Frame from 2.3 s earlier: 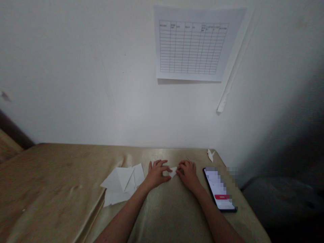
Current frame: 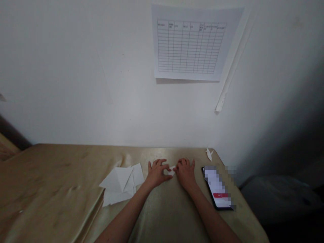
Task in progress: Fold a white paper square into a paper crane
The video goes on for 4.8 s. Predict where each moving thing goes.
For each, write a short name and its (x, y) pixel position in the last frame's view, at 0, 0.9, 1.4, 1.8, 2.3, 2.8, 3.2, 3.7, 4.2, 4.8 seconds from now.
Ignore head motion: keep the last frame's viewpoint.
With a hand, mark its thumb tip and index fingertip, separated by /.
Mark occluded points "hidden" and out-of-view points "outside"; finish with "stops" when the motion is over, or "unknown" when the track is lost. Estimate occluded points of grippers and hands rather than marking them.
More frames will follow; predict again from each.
right hand: (176, 168)/(177, 166) (176, 168)/(176, 169) (176, 167)/(176, 167) (176, 170)/(177, 169) (175, 171)/(177, 168) (179, 167)/(178, 168) (178, 168)/(178, 168) (175, 172)/(177, 168) (173, 178)/(177, 168) (172, 178)/(175, 170)

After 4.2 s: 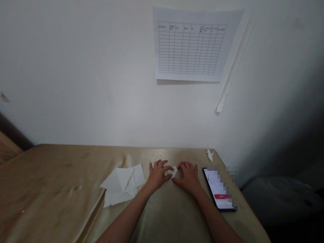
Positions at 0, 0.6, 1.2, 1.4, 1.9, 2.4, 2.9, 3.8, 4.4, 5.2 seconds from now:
left hand: (170, 177)/(173, 170) (170, 177)/(171, 172) (170, 176)/(171, 174) (170, 176)/(171, 174) (167, 175)/(174, 168) (173, 178)/(175, 172) (173, 178)/(175, 172) (175, 180)/(173, 172) stops
right hand: (174, 179)/(178, 169) (173, 179)/(176, 170) (179, 174)/(176, 169) (179, 174)/(175, 166) (178, 170)/(176, 168) stops

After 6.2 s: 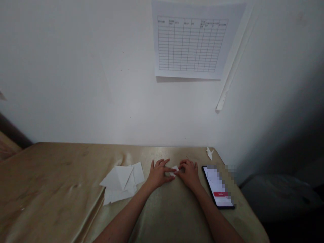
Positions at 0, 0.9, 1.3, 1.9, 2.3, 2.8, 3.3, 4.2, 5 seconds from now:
right hand: (177, 171)/(179, 170) (181, 168)/(180, 168) (179, 171)/(179, 168) (175, 178)/(178, 168) (176, 176)/(178, 168) (178, 173)/(178, 168) (181, 168)/(178, 168) (174, 180)/(178, 168) (180, 173)/(175, 169)

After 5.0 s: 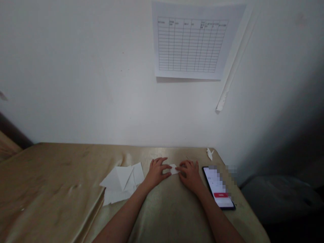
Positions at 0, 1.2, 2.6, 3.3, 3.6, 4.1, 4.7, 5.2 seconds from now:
right hand: (181, 174)/(176, 169) (178, 168)/(177, 170) (177, 168)/(178, 170) (177, 169)/(178, 170) (177, 170)/(178, 170) (180, 171)/(177, 170) (183, 171)/(177, 170) (176, 171)/(177, 169)

